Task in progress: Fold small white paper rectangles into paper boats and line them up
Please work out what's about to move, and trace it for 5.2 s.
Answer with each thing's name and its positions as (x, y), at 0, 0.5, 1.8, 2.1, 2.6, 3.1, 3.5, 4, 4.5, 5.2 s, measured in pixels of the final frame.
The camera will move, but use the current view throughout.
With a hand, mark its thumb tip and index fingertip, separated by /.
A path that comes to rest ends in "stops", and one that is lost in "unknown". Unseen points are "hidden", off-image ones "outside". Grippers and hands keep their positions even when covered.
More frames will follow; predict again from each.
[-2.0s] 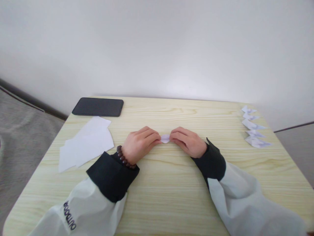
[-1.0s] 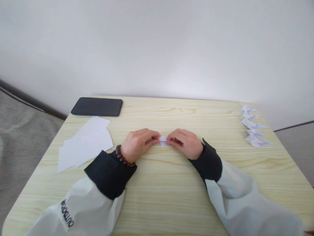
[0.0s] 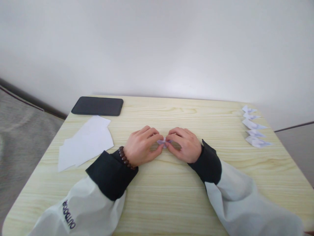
small white paper boat: (164, 142) (165, 141) (164, 131) (164, 131) (164, 133) (192, 116) (226, 109) (231, 107) (233, 109) (233, 109)
left hand: (162, 144)/(164, 141) (164, 144)/(164, 141) (157, 133)/(155, 132) (159, 133)/(157, 129) (159, 132)/(157, 132) (168, 131)/(168, 128) (178, 135)/(180, 130) (178, 135)/(179, 129) (189, 138)/(191, 132) (145, 140)/(149, 135)
right hand: (167, 143)/(166, 141) (165, 145)/(165, 142) (174, 132)/(171, 133) (173, 131)/(171, 131) (173, 131)/(171, 133) (200, 117)/(199, 117) (233, 109)/(233, 109) (238, 108)/(237, 108) (242, 108)/(241, 107) (166, 126)/(163, 125)

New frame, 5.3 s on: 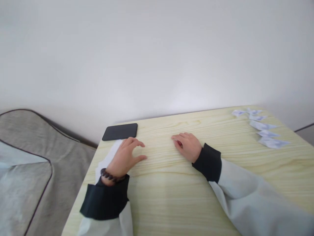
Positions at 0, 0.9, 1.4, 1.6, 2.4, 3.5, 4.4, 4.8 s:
white paper rectangle: (109, 161) (122, 161) (121, 160) (129, 151) (171, 133) (172, 130) (172, 135) (172, 136)
left hand: (146, 156)/(145, 148) (129, 154)/(124, 145) (125, 148)/(121, 147) (129, 139)/(126, 136) (169, 137)/(169, 136) (167, 134)/(164, 134) (168, 136)/(169, 136) (168, 136)/(168, 136)
right hand: (176, 141)/(172, 139) (177, 142)/(173, 140) (177, 142)/(173, 140) (174, 147)/(171, 144) (177, 138)/(178, 135) (177, 138)/(175, 134) stops

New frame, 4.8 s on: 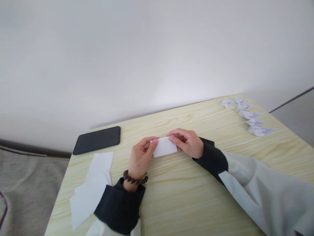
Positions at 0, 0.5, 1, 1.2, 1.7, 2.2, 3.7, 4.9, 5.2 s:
white paper rectangle: (164, 146) (164, 146) (164, 146) (164, 148) (166, 152) (169, 154) (169, 150) (168, 154) (167, 153)
left hand: (159, 141)/(159, 139) (158, 141)/(158, 139) (159, 141)/(159, 138) (160, 142)/(159, 140) (164, 144)/(162, 145) (166, 148)/(167, 149) (159, 144)/(163, 145) (164, 147)/(164, 149) (163, 146)/(162, 149)
right hand: (170, 140)/(167, 138) (170, 140)/(167, 138) (170, 140)/(167, 138) (169, 141)/(166, 139) (167, 146)/(167, 145) (169, 147)/(170, 148) (171, 141)/(172, 144) (171, 147)/(170, 149) (171, 144)/(167, 146)

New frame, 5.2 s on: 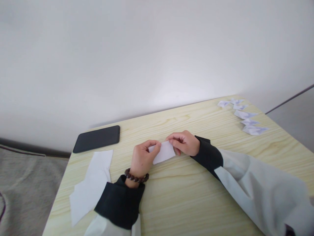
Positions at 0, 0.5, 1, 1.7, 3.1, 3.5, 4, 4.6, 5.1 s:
left hand: (161, 144)/(161, 147) (160, 143)/(161, 144) (160, 143)/(159, 141) (162, 147)/(163, 142) (160, 147)/(163, 138) (160, 146)/(163, 138) (160, 146)/(163, 139) (162, 146)/(160, 141) (164, 145)/(165, 145)
right hand: (169, 143)/(165, 144) (169, 140)/(170, 144) (169, 138)/(170, 141) (167, 139)/(168, 139) (170, 143)/(165, 144) (172, 143)/(165, 144) (174, 143)/(170, 143) (168, 142)/(166, 141) (169, 145)/(170, 145)

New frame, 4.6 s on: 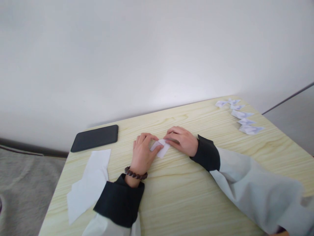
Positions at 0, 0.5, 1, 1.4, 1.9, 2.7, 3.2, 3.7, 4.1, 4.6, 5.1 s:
white paper rectangle: (162, 147) (164, 148) (168, 151) (167, 149) (167, 152) (169, 157) (167, 156) (167, 156) (169, 159) stops
left hand: (160, 145)/(158, 141) (162, 144)/(163, 144) (161, 147)/(165, 145) (161, 145)/(163, 145) (163, 148)/(164, 146) (164, 149)/(167, 151) (163, 146)/(163, 150) (165, 147)/(164, 151) (166, 150)/(168, 154) (165, 152)/(168, 155) (164, 152)/(169, 153)
right hand: (166, 142)/(164, 140) (167, 144)/(168, 145) (170, 142)/(171, 145) (169, 151)/(165, 142) (169, 146)/(170, 147) (169, 148)/(170, 150) (172, 148)/(173, 150) (171, 148)/(172, 151) (170, 150)/(170, 152) stops

